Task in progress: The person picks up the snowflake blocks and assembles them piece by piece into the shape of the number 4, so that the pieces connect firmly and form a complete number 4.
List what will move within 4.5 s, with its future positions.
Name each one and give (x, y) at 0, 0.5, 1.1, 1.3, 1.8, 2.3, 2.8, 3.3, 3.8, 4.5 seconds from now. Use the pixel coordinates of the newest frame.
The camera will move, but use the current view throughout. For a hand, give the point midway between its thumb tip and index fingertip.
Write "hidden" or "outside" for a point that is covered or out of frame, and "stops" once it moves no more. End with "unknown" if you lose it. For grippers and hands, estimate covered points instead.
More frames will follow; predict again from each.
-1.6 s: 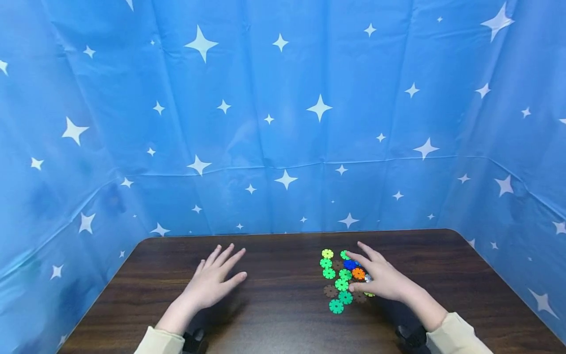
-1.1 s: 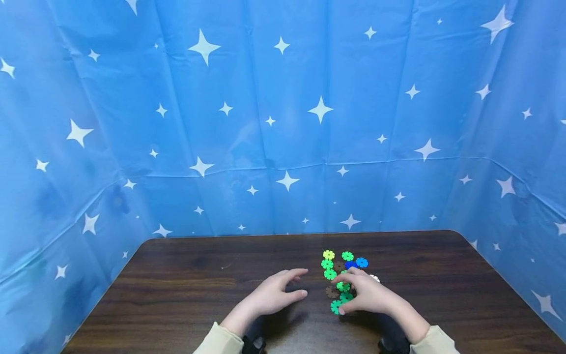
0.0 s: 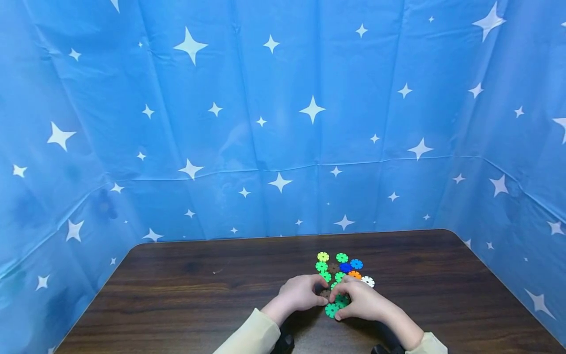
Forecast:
brown snowflake block: (325, 294) (324, 295) (324, 294) (321, 292) (296, 278) (282, 271) (278, 260) (282, 262) stops
dark green snowflake block: (332, 310) (332, 310) (332, 310) (332, 310) (333, 308) (317, 273) (304, 256) (296, 255) (292, 257) (292, 258)
left hand: (319, 286) (317, 288) (314, 287) (309, 282) (289, 270) (275, 263) (271, 253) stops
right hand: (322, 301) (323, 301) (322, 301) (321, 300) (321, 299) (306, 264) (298, 248) (291, 246) stops

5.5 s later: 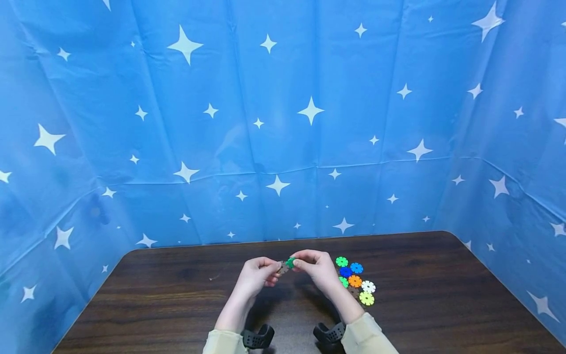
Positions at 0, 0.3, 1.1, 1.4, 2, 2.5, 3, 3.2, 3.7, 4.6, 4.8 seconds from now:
light green snowflake block: (324, 282) (324, 282) (324, 282) (324, 282) (324, 282) (324, 282) (324, 282) (324, 282) (322, 280) (303, 262) (302, 259)
right hand: (285, 253) (286, 253) (285, 255) (284, 256) (298, 254) (310, 260) (316, 274) (316, 275) (314, 271) (299, 254) (296, 248)

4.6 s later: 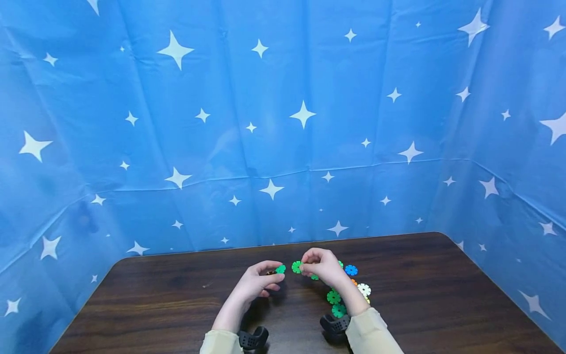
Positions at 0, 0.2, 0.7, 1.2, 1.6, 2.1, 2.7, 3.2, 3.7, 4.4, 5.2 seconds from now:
light green snowflake block: (298, 266) (297, 263) (292, 264) (289, 265) (290, 266) stops
light green snowflake block: (315, 276) (315, 276) (315, 276) (315, 276) (315, 276) (315, 276) (315, 276) (315, 276) (315, 276) (315, 276) (301, 258)
right hand: (294, 258) (291, 252) (287, 252) (285, 253) (284, 255) (284, 254) (281, 258) (298, 258) (304, 265) (306, 267) (296, 248)

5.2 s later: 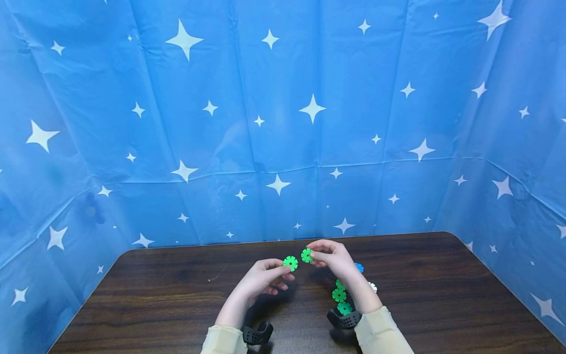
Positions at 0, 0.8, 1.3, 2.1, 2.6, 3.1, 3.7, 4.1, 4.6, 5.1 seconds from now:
light green snowflake block: (308, 256) (303, 256) (300, 258) (299, 260) (296, 264) stops
right hand: (302, 245) (297, 246) (295, 248) (293, 249) (290, 252) (289, 253) (308, 264) (327, 287) (328, 299) (326, 298)

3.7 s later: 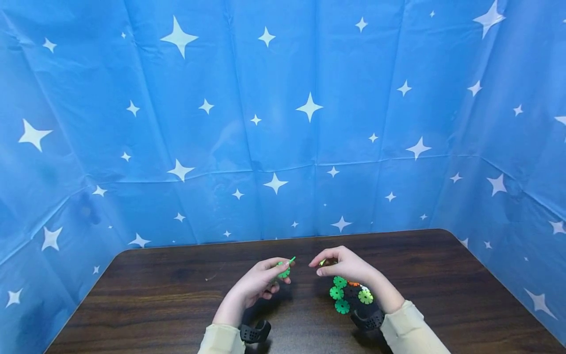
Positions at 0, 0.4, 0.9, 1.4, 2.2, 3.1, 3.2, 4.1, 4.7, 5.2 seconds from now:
dark green snowflake block: (342, 306) (342, 306) (342, 306) (337, 305) (307, 251) (293, 250) (293, 250) (290, 252) stops
right hand: (305, 262) (324, 285) (326, 297) (324, 296) (295, 243) (286, 240) (286, 240) (283, 241) (281, 243) (297, 249)

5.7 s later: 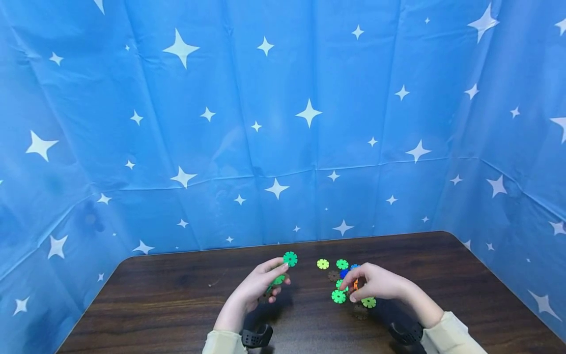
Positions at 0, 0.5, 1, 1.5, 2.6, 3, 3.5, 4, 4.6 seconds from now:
brown snowflake block: (358, 307) (360, 312) (360, 313) (356, 306) (303, 246) (302, 248) stops
right hand: (335, 285) (347, 303) (347, 303) (341, 293) (297, 236) (295, 239) stops

